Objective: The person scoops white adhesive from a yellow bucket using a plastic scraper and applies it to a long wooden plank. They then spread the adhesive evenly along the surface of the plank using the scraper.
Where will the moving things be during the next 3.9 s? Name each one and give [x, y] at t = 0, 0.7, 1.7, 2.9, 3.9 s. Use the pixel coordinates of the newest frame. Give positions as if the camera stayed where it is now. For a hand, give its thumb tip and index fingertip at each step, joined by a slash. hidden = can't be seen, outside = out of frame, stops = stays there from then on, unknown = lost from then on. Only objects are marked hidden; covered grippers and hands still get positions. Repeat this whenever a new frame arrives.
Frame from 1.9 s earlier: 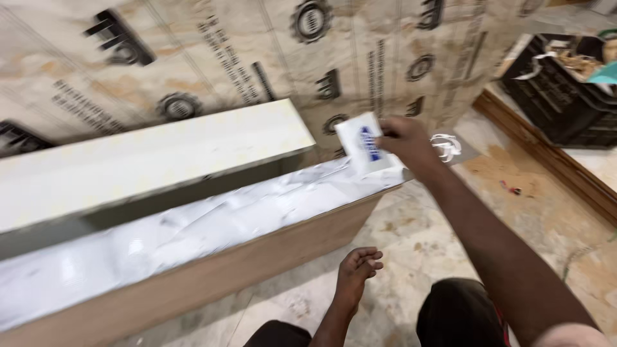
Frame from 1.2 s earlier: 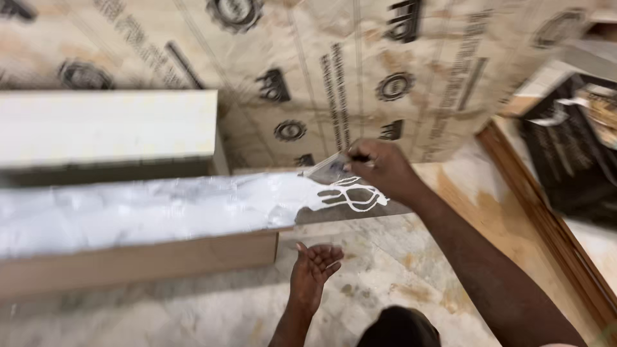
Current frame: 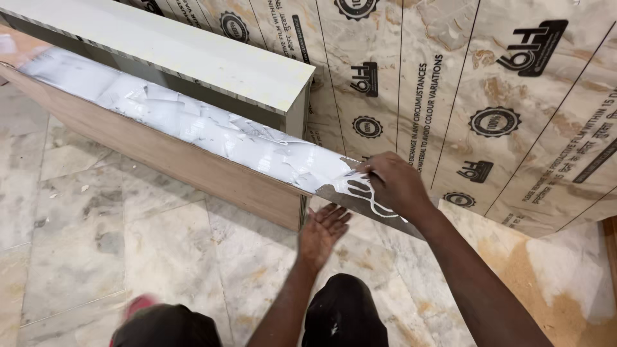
white plastic scraper with blue logo: [359, 172] [369, 187] [394, 206] [427, 233] [471, 225]
long laminate strip coated with white adhesive: [198, 125] [198, 128] [225, 142] [246, 149] [247, 150]
left hand: [309, 208]/[333, 205] [336, 195]/[352, 190] [360, 206]/[384, 202] [372, 207]/[400, 205] [375, 207]/[406, 207]
right hand: [368, 177]/[362, 169] [371, 212]/[362, 192] [410, 228]/[401, 208] [440, 259]/[428, 238] [480, 243]/[462, 225]

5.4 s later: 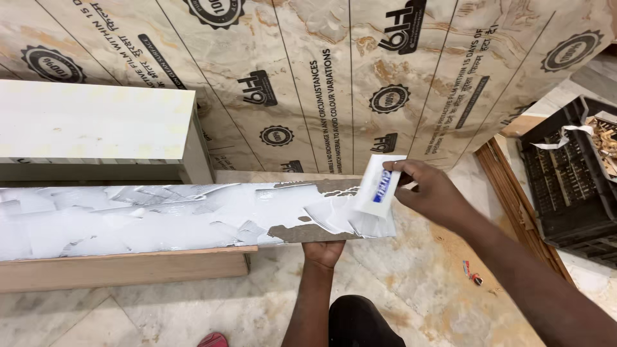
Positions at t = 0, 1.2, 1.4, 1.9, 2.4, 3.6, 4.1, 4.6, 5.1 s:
white plastic scraper with blue logo: [379, 186] [357, 192] [384, 165] [392, 162] [404, 167] [384, 175] [401, 162] [390, 174] [315, 186]
long laminate strip coated with white adhesive: [135, 220] [149, 224] [151, 223] [155, 225] [156, 224] hidden hidden hidden [130, 226]
left hand: [303, 212]/[325, 197] [308, 211]/[333, 195] [310, 211]/[335, 195] [313, 211]/[339, 195] [318, 211]/[342, 198] unknown
right hand: [395, 187]/[385, 169] [372, 189]/[378, 185] [390, 173]/[398, 172] [403, 168]/[410, 168] [418, 168]/[419, 162] [398, 163]/[400, 160] [411, 158]/[411, 152] [399, 163]/[402, 157] [327, 180]/[335, 174]

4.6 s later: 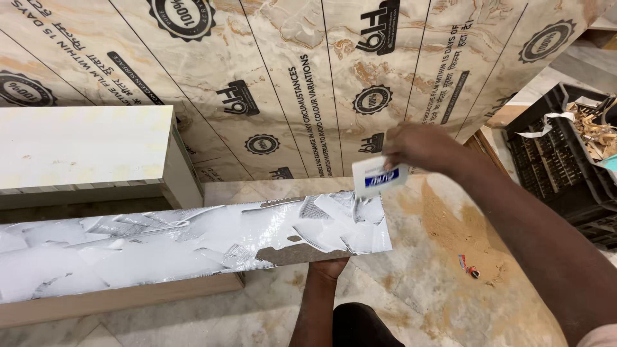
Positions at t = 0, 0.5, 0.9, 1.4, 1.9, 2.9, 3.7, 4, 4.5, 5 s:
white plastic scraper with blue logo: [380, 176] [304, 194] [268, 194] [314, 185] [352, 156] [412, 178] [336, 233] [358, 238] [286, 257] [244, 227]
long laminate strip coated with white adhesive: hidden [116, 247] [96, 248] [99, 249] [104, 246] [137, 243] [127, 241] [133, 242] [121, 238] [101, 242]
right hand: [388, 165]/[390, 159] [316, 187]/[324, 180] [279, 188]/[288, 185] [321, 178]/[328, 171] [362, 159]/[371, 159] [427, 186]/[419, 175] [346, 257]/[341, 240] [377, 258]/[363, 240] [295, 286]/[280, 262] [255, 214]/[243, 207]

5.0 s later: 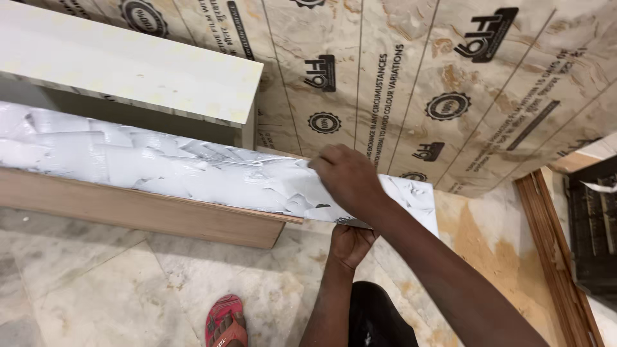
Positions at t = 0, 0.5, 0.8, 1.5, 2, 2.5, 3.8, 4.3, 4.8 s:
white plastic scraper with blue logo: [310, 185] [350, 215] [383, 202] [377, 232] [399, 233] [396, 222] [419, 197] [459, 195] [394, 234]
long laminate strip coated with white adhesive: [174, 167] [175, 165] [173, 166] [177, 167] [179, 167] [186, 168] [198, 169] [201, 168] [194, 169]
right hand: [323, 176]/[314, 166] [373, 228]/[352, 221] [398, 211]/[385, 202] [393, 239]/[380, 225] [421, 242]/[400, 240] [414, 239]/[401, 230] [435, 209]/[421, 207] [472, 205]/[470, 195] [414, 244]/[404, 231]

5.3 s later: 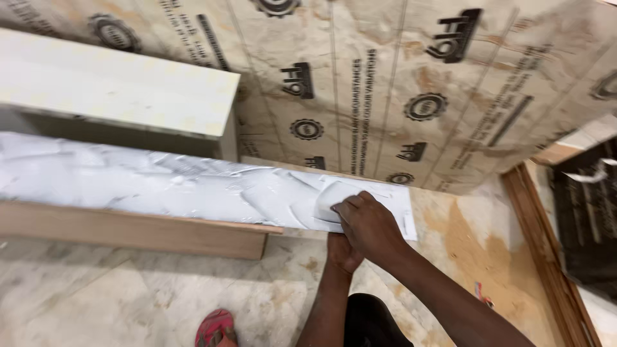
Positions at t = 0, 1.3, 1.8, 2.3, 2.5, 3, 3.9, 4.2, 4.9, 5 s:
white plastic scraper with blue logo: [333, 203] [277, 154] [218, 148] [159, 142] [143, 134] [93, 104] [296, 176] [341, 195] [263, 234] [263, 226]
long laminate strip coated with white adhesive: [159, 183] [100, 171] [100, 171] [100, 171] [100, 171] [99, 162] [123, 179] [142, 179] [146, 182] [147, 183]
left hand: [339, 211]/[357, 202] [192, 244]/[210, 239] [190, 253]/[209, 251] [175, 250]/[198, 247] [131, 255]/[155, 245] [27, 220]/outside [120, 223]/[161, 150] [127, 220]/[172, 152] stops
right hand: [347, 219]/[339, 207] [274, 165]/[278, 167] [132, 164]/[133, 163] [158, 156]/[164, 153] [6, 143]/[14, 143] [94, 91]/[100, 89] [307, 177]/[314, 171] [342, 200]/[352, 196] [263, 259]/[266, 250] [263, 255]/[265, 245]

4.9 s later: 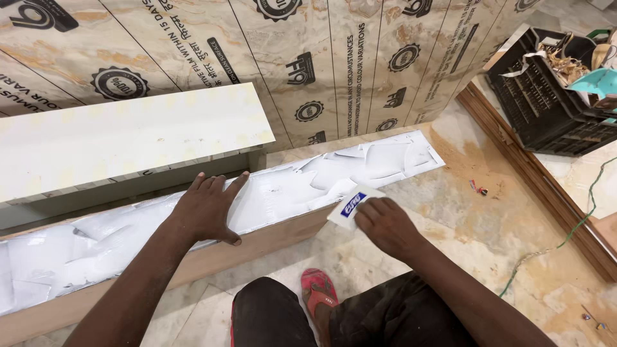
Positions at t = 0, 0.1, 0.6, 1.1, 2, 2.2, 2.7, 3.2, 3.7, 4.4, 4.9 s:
white plastic scraper with blue logo: [353, 205] [350, 199] [418, 166] [372, 154] [360, 165] [364, 174] [282, 207] [330, 203] [410, 182] [402, 160] [398, 127]
long laminate strip coated with white adhesive: [212, 212] [213, 213] [213, 211] [209, 210] [199, 208] [167, 185] [136, 149] [143, 144] [166, 155] [156, 202] [126, 52]
left hand: [236, 249]/[244, 173] [236, 250]/[244, 173] [235, 249]/[243, 173] [234, 253]/[238, 173] [232, 243]/[237, 161] [220, 220]/[220, 128] [231, 189]/[232, 78] [239, 189]/[245, 76] [243, 204]/[258, 90] [200, 246]/[216, 137] [158, 129]/outside
right hand: [363, 224]/[361, 216] [362, 220]/[360, 212] [420, 170]/[422, 164] [376, 161]/[376, 159] [374, 156]/[364, 154] [370, 187]/[370, 169] [291, 233]/[278, 215] [342, 221]/[329, 207] [421, 187]/[424, 186] [410, 159]/[410, 154] [409, 127]/[407, 121]

